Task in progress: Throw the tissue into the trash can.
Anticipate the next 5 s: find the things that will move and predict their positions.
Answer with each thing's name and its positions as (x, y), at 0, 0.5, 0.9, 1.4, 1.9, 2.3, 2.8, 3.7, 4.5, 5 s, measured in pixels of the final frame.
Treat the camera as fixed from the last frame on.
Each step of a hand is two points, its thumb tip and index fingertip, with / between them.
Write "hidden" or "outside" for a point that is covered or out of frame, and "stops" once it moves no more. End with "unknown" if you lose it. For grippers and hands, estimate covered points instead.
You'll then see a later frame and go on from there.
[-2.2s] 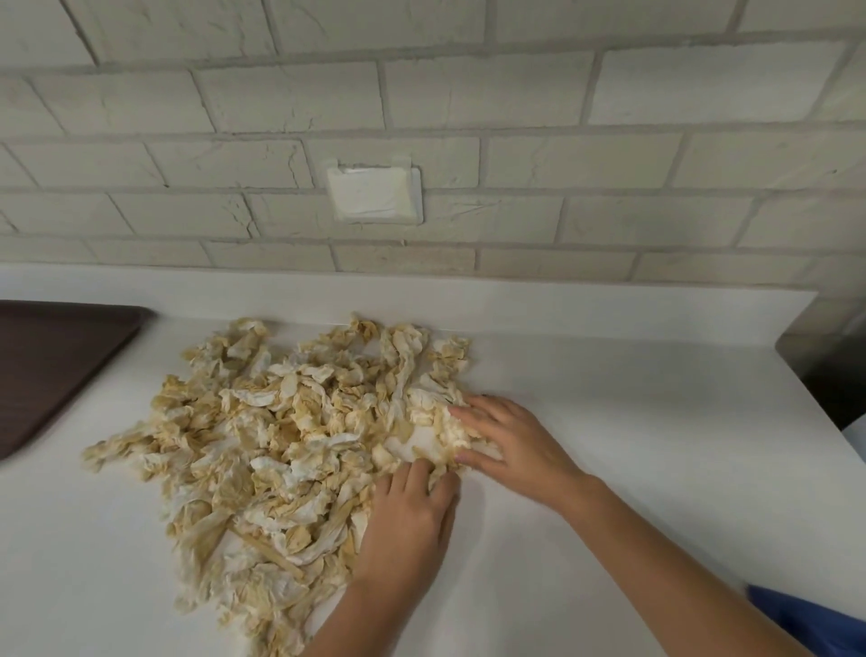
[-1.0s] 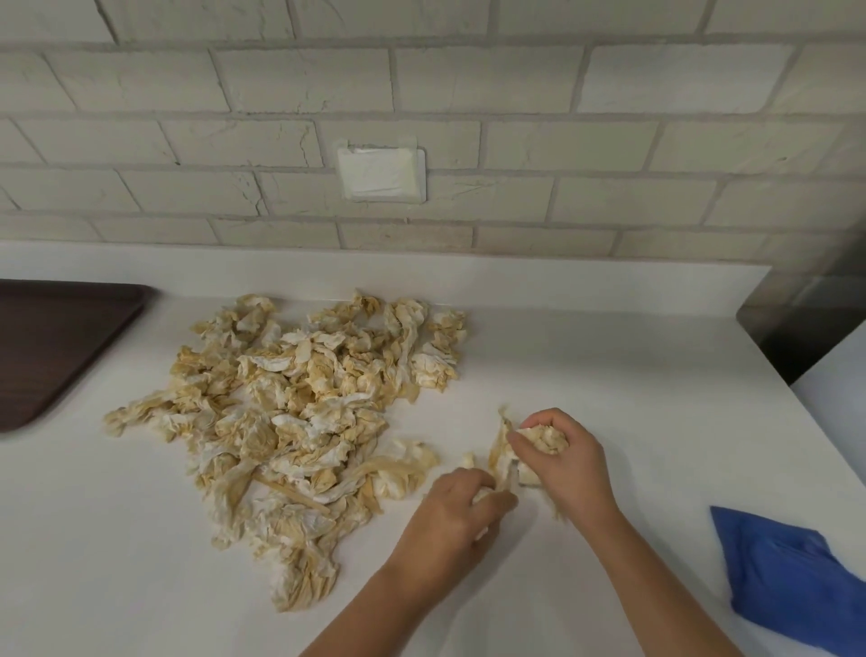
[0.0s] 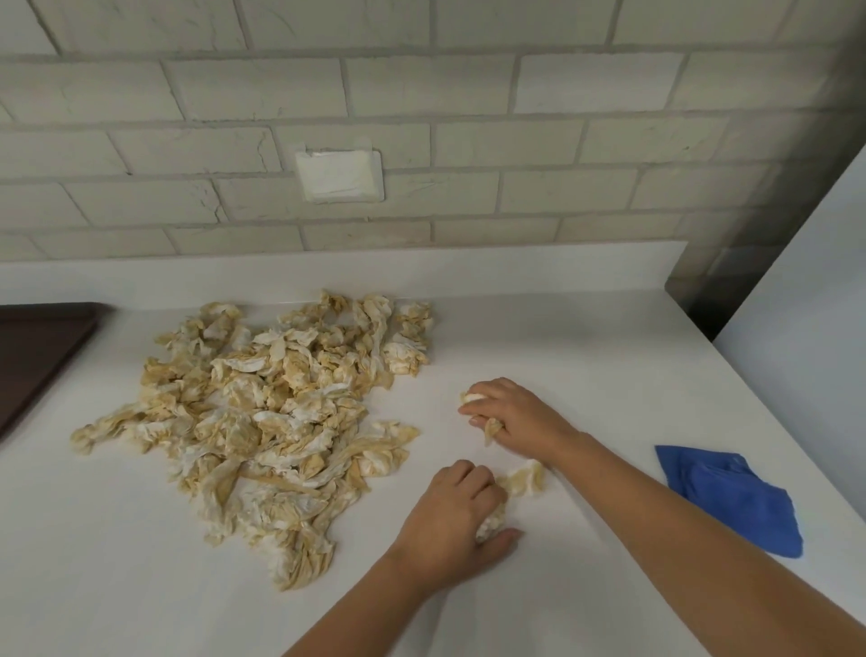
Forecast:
crumpled stained tissue: (498, 507) (491, 530) (606, 648) outside outside outside outside hidden hidden hidden
crumpled stained tissue: (483, 413) (577, 521) outside outside outside outside outside hidden hidden hidden
crumpled stained tissue: (287, 528) (287, 528) (287, 528) (287, 528) (287, 528) (287, 528) (287, 528) (287, 528) (254, 548) (195, 520)
crumpled stained tissue: hidden hidden hidden hidden hidden hidden hidden (374, 585) (319, 488) (298, 456)
left hand: (524, 530)/(506, 501) (491, 532)/(495, 520) outside/(629, 638) outside outside outside outside outside (243, 548)/(248, 497) (176, 498)/(184, 462)
right hand: (474, 421)/(462, 413) (574, 521)/(562, 485) outside outside outside outside outside outside (348, 485)/(349, 473) (347, 436)/(337, 436)

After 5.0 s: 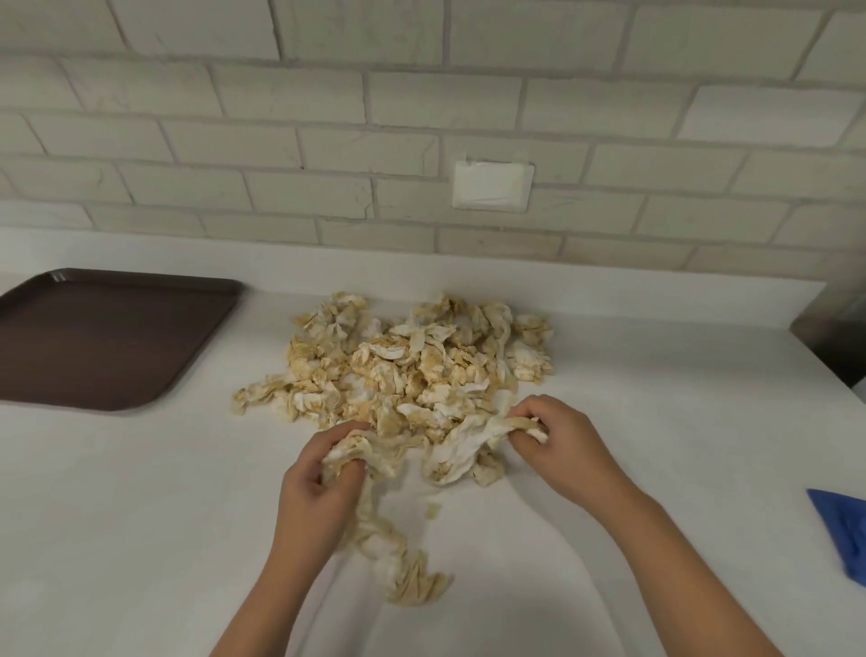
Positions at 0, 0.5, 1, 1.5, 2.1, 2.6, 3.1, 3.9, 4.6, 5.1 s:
crumpled stained tissue: (368, 488) (388, 517) (399, 515) (419, 493) (341, 481) (326, 514) (361, 507) outside outside outside
crumpled stained tissue: (480, 440) (442, 436) (514, 418) (583, 416) (458, 522) (472, 546) (526, 563) outside outside outside
left hand: (357, 464)/(375, 430) (472, 575)/(429, 525) (447, 514)/(421, 514) (441, 482)/(420, 418) (352, 477)/(348, 456) (422, 499)/(373, 449) (392, 496)/(389, 482) outside outside outside
right hand: (510, 429)/(505, 427) (428, 460)/(430, 426) (508, 389)/(513, 381) (597, 377)/(583, 366) (420, 538)/(447, 516) (467, 562)/(473, 550) (495, 543)/(503, 537) outside outside outside

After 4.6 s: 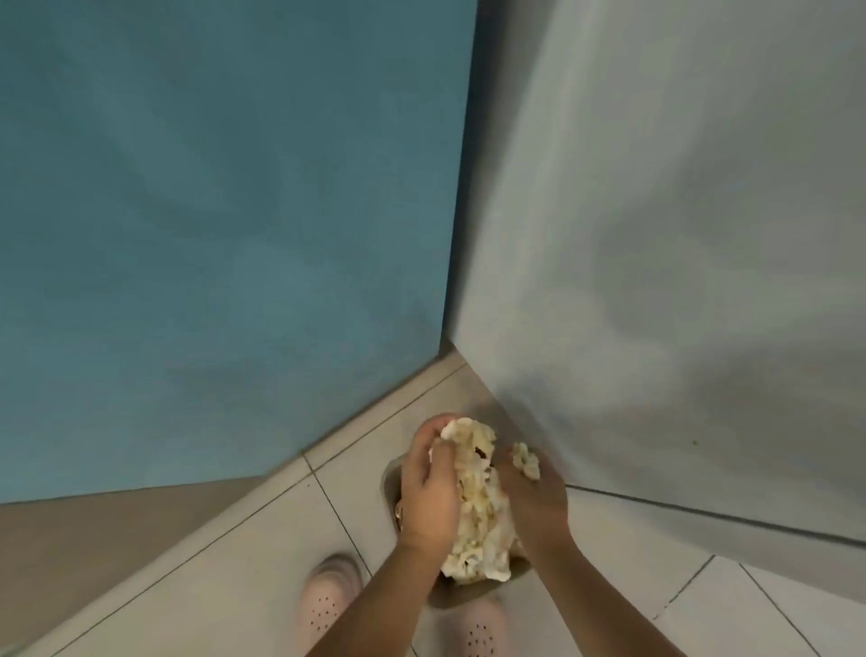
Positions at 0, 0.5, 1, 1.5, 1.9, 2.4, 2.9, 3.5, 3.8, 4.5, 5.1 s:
crumpled stained tissue: (464, 467) (452, 529) (455, 521) (462, 524) (422, 589) hidden hidden hidden hidden hidden hidden
crumpled stained tissue: (501, 508) (476, 534) (479, 535) (484, 538) (449, 622) hidden hidden hidden hidden hidden hidden
left hand: (450, 439)/(466, 424) (441, 541)/(438, 484) (438, 508)/(445, 497) (443, 519)/(465, 478) (385, 511)/(401, 468) unknown
right hand: (494, 448)/(496, 451) (475, 526)/(490, 474) (491, 515)/(479, 499) (496, 517)/(484, 487) (410, 470)/(392, 447) unknown

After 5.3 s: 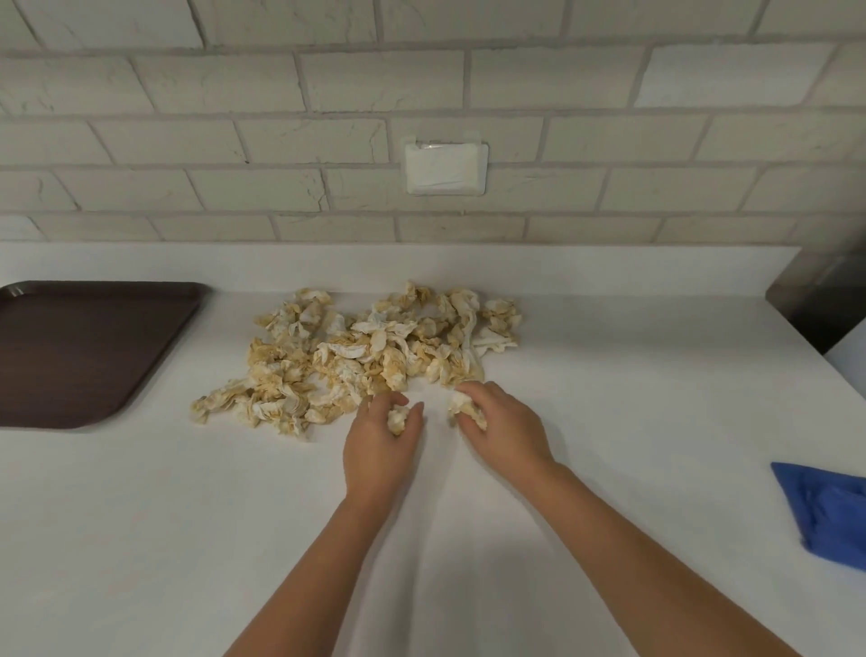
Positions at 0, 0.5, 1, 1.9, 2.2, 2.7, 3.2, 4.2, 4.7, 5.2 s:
crumpled stained tissue: (398, 419) (397, 472) outside outside outside outside outside hidden hidden hidden
crumpled stained tissue: (467, 408) (492, 460) outside outside outside outside outside hidden hidden hidden
left hand: (418, 403)/(406, 400) (428, 451)/(419, 455) outside outside outside outside outside outside (398, 409)/(404, 403) (378, 282)/(379, 278)
right hand: (457, 410)/(457, 385) (490, 453)/(494, 437) outside outside outside outside outside outside (471, 420)/(497, 349) (476, 365)/(458, 303)

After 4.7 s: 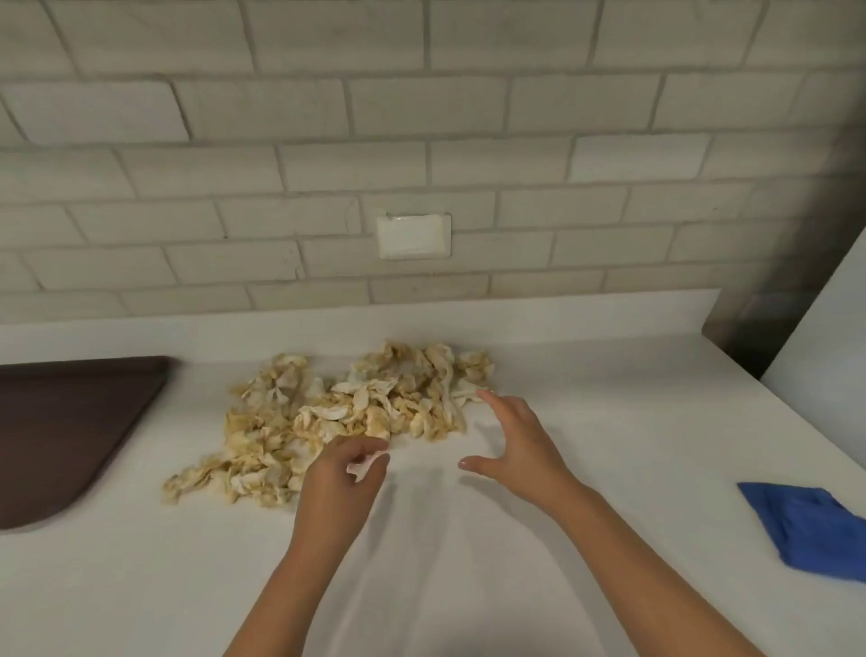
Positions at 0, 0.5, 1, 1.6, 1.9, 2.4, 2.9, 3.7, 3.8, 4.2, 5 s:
crumpled stained tissue: (390, 366) (390, 366) (398, 369) (384, 382) (363, 365) (354, 366) (386, 542) (388, 588) (382, 581) (392, 551) (453, 581)
crumpled stained tissue: (444, 379) (446, 378) (463, 374) (469, 393) (470, 411) (489, 429) (471, 480) (475, 505) (475, 506) (482, 520) (541, 520)
left hand: (385, 456)/(392, 448) (355, 337)/(354, 334) (384, 357)/(394, 360) (396, 383)/(384, 365) (365, 342)/(366, 337) (341, 366)/(362, 333) (401, 547)/(385, 540) (409, 585)/(405, 586) (413, 562)/(398, 557) (415, 542)/(395, 550) (484, 598)/(464, 593)
right hand: (456, 460)/(473, 390) (453, 410)/(431, 352) (466, 367)/(473, 367) (472, 392)/(478, 392) (475, 410)/(476, 406) (494, 426)/(483, 405) (476, 480)/(459, 459) (483, 504)/(463, 481) (482, 503)/(465, 484) (492, 517)/(475, 493) (552, 522)/(540, 482)

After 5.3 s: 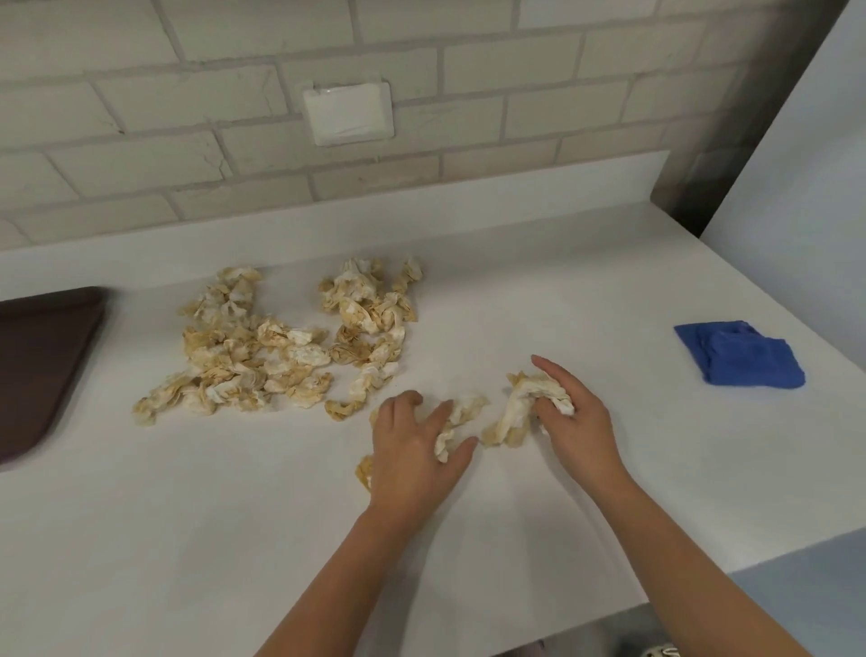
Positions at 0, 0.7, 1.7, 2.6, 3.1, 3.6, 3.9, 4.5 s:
crumpled stained tissue: (440, 436) (554, 473) outside outside outside outside hidden hidden
crumpled stained tissue: (530, 401) (735, 501) outside outside outside outside hidden hidden
left hand: (473, 438)/(450, 402) (562, 441)/(557, 463) (724, 654)/outside outside outside outside outside/(727, 655) (356, 332)/(349, 302)
right hand: (540, 403)/(528, 362) (732, 476)/(714, 465) outside outside outside outside (754, 587)/(763, 606) (441, 344)/(434, 332)

